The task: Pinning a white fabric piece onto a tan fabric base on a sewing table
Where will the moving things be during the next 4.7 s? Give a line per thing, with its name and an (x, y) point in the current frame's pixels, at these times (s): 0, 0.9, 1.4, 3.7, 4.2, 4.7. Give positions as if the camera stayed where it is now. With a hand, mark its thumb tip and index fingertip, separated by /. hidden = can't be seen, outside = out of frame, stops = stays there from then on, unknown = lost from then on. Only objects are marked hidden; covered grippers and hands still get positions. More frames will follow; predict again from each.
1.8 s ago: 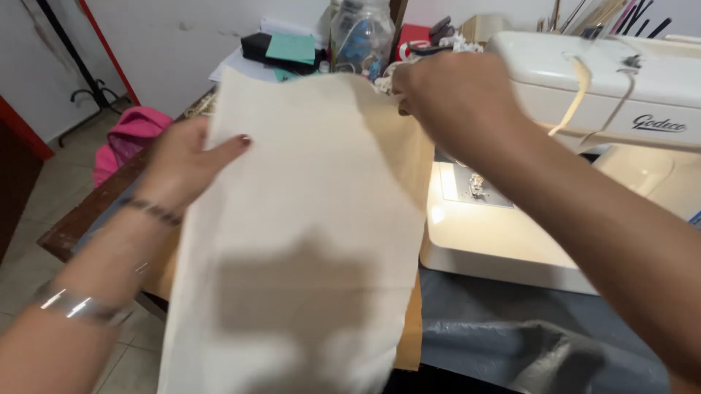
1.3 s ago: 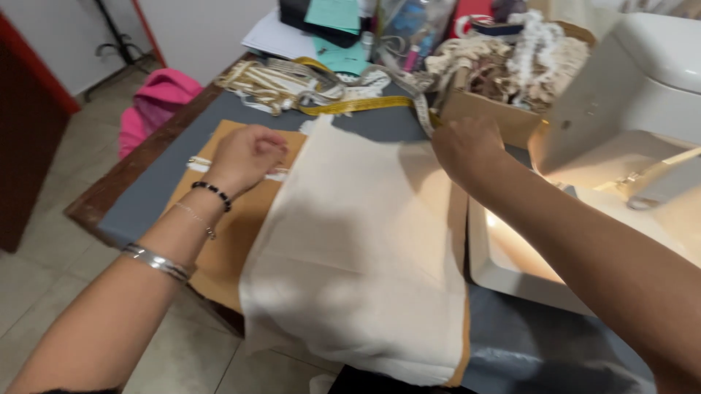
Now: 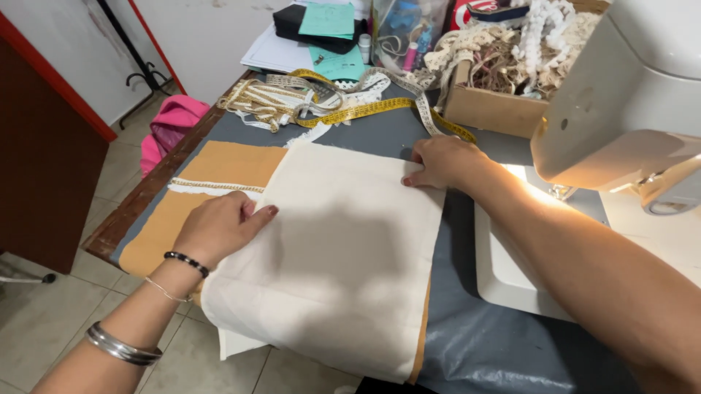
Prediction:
white fabric piece: (326, 257) (324, 259) (327, 255) (309, 219) stops
left hand: (270, 208)/(243, 225) (239, 257)/(236, 236) (257, 220)/(249, 211) unknown
right hand: (404, 184)/(418, 164) (437, 168)/(411, 171) (411, 169)/(421, 162) outside outside outside

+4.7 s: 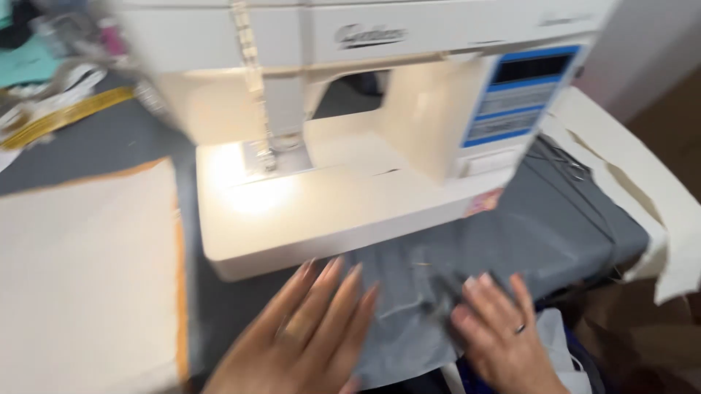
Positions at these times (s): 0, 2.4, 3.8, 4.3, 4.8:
white fabric piece: (82, 285) (82, 285) (48, 308) (22, 313) (58, 326)
left hand: (366, 312)/(379, 288) (52, 298)/(75, 271) outside outside outside
right hand: (471, 337)/(461, 321) (166, 245)/(126, 239) (150, 166)/(164, 162) (151, 153)/(145, 155) (171, 152)/(162, 151)

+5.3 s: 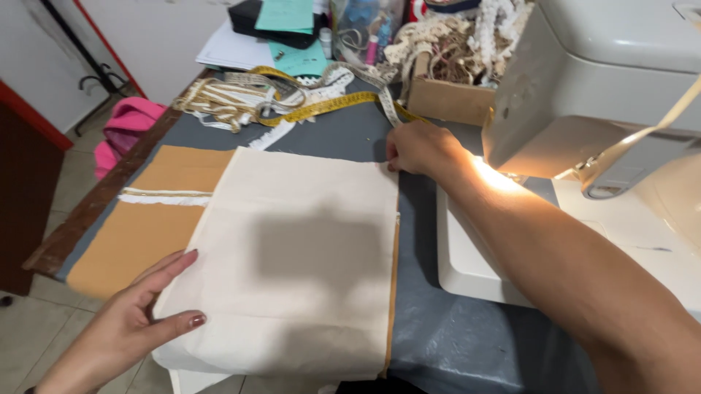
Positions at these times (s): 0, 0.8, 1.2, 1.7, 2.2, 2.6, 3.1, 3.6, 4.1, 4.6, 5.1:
white fabric piece: (290, 263) (299, 270) (292, 262) (295, 263) (291, 263) (295, 263) (296, 265) (291, 267) (304, 267) (310, 278) (304, 291)
tan fabric with lace trim: (151, 217) (151, 217) (151, 217) (151, 217) (151, 217) (151, 217) (151, 217) (151, 217) (151, 217) (148, 280) (144, 301)
left hand: (196, 322)/(194, 257) (206, 321)/(200, 256) (201, 322)/(197, 256) (202, 324)/(198, 258) (200, 326)/(195, 260) (204, 328)/(197, 261) (208, 322)/(198, 255) (193, 341)/(148, 303) (224, 352)/(217, 349) (246, 375)/(250, 376) (201, 382)/(205, 361)
right hand: (393, 170)/(393, 161) (399, 166)/(400, 162) (397, 166)/(395, 159) (396, 167)/(395, 161) (393, 167)/(397, 162) (393, 168)/(397, 158) (396, 166)/(403, 162) (345, 201)/(338, 180) outside/(410, 378) outside outside

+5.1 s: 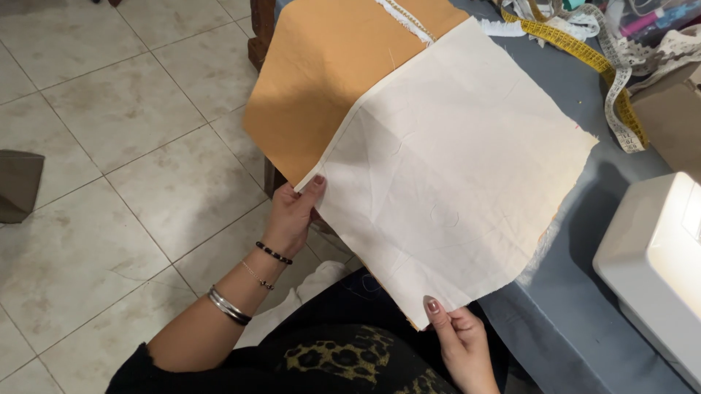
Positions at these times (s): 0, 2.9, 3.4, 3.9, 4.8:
white fabric piece: (444, 175) (475, 154) (475, 154) (476, 139) (480, 140)
tan fabric with lace trim: (329, 77) (388, 0) stops
left hand: (319, 178)/(325, 165) (534, 123)/(542, 101) (569, 141)/(559, 116) (568, 124)/(568, 123) (571, 123)/(571, 122)

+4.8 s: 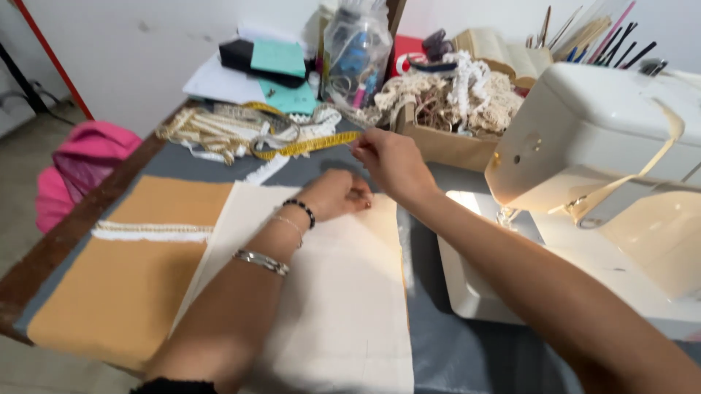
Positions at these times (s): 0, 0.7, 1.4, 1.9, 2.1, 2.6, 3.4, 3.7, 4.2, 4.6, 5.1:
sewing pin: hidden (369, 193) (372, 202) (374, 207) (375, 209) (371, 212) hidden hidden hidden (382, 215) (382, 215)
left hand: (367, 205)/(369, 202) (362, 203)/(366, 198) (367, 198)/(369, 196) (371, 199)/(372, 196) (368, 194)/(369, 194) (368, 199)/(372, 202) (302, 204)/(304, 192) (277, 201)/(276, 192) (287, 206)/(283, 192) (286, 204)/(287, 198) (287, 193)/(284, 190)
right hand: (357, 152)/(357, 149) (381, 207)/(383, 202) (385, 211)/(388, 208) (380, 215)/(383, 208) (383, 217)/(385, 211) (380, 211)/(378, 209) (372, 205)/(373, 195) (377, 204)/(376, 198) (378, 208)/(375, 198) (322, 183)/(327, 180) (307, 161)/(315, 162)

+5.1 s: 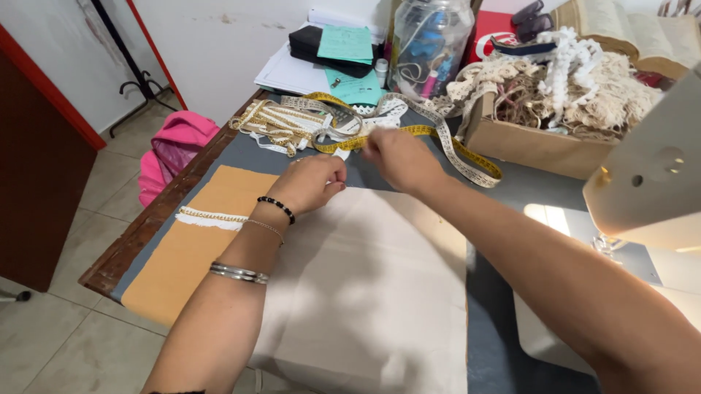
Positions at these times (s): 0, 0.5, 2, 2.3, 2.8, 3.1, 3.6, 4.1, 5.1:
white fabric piece: (361, 290) (362, 293) (361, 299) (364, 304) (361, 304) (358, 307) (359, 305) stops
tan fabric with lace trim: (188, 241) (188, 241) (174, 264) (179, 257) stops
sewing pin: hidden (360, 204) (335, 208) (339, 205) stops
left hand: (342, 186)/(340, 183) (328, 184)/(325, 176) (334, 189)/(339, 179) (331, 197)/(335, 187) (332, 197)/(336, 187) (333, 203)/(335, 182) (322, 188)/(310, 179) (235, 138)/(237, 124) (267, 160)/(265, 161)
right hand: (365, 154)/(373, 155) (365, 204)/(363, 203) (336, 213)/(339, 212) (338, 209)/(341, 210) (344, 206)/(344, 210) (338, 208)/(342, 210) (345, 220)/(347, 206) (342, 220)/(342, 212) (293, 270)/(304, 268)

